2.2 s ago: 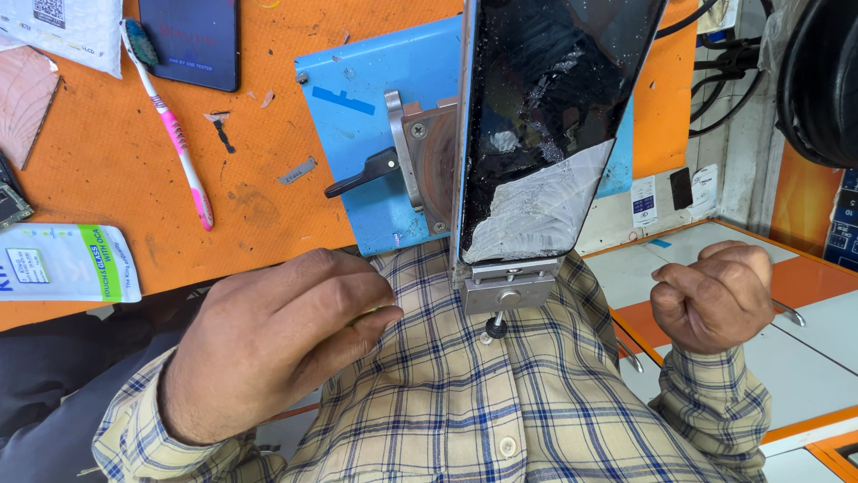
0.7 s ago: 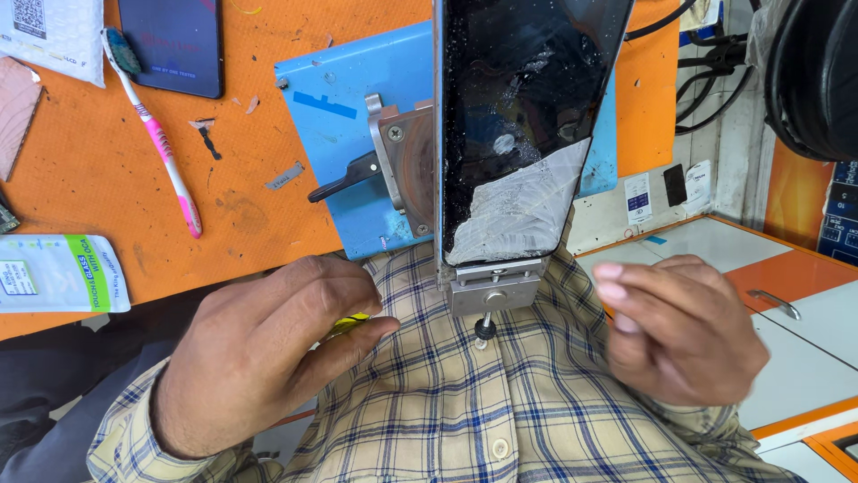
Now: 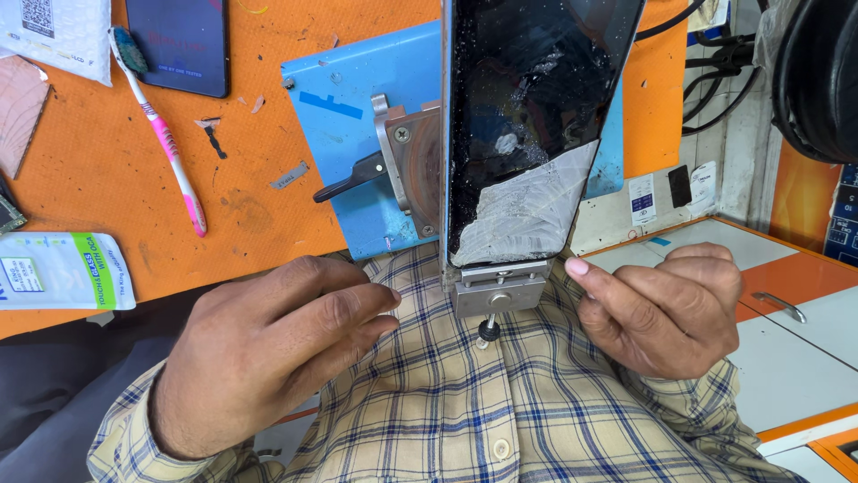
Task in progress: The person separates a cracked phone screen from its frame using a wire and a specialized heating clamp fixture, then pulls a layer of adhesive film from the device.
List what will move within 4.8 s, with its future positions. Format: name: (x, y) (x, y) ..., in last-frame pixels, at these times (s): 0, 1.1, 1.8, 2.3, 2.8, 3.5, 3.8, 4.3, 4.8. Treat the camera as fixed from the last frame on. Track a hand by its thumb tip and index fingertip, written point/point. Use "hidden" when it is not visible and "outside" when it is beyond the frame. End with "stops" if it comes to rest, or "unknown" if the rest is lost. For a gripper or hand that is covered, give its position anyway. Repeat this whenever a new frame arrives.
left hand: (384, 340)/(385, 299) (383, 337)/(363, 307) (365, 339)/(372, 301) (345, 352)/(353, 311) (333, 350)/(339, 312) (359, 339)/(346, 307) (364, 333)/(353, 301) (386, 329)/(351, 292) (393, 328)/(377, 300)
right hand: (574, 288)/(581, 271) (592, 295)/(607, 273) (603, 279)/(617, 264) (591, 277)/(607, 258) (576, 282)/(594, 258) (600, 271)/(617, 256) (611, 269)/(630, 256) (628, 268)/(642, 268) (639, 264)/(648, 269)

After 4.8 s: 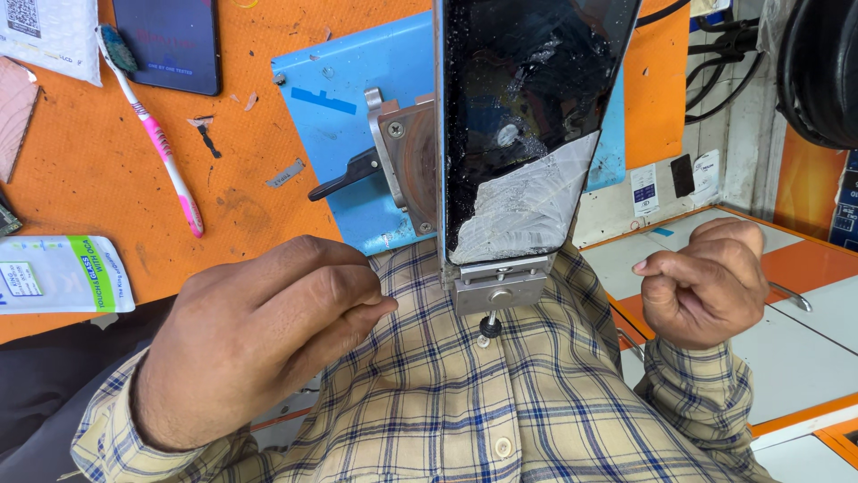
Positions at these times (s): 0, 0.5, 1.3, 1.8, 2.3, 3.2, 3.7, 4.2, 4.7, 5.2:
small green and yellow wire spool: hidden hidden (323, 284) (298, 296) (273, 309) (311, 293) (288, 295) (273, 303) (271, 295) hidden
left hand: (385, 324)/(368, 296) (392, 321)/(384, 292) (376, 325)/(397, 285) (355, 335)/(368, 297) (329, 344)/(349, 302) (363, 337)/(383, 298) (344, 337)/(358, 296) (331, 347)/(344, 303) (353, 337)/(354, 293) (345, 323)/(331, 290)
right hand: (638, 255)/(648, 260) (650, 244)/(661, 252) (652, 242)/(664, 249) (636, 249)/(654, 249) (632, 239)/(643, 246) (644, 254)/(663, 253) (652, 248)/(652, 256) (637, 246)/(646, 256) (671, 241)/(680, 241) (698, 200)/(727, 181)

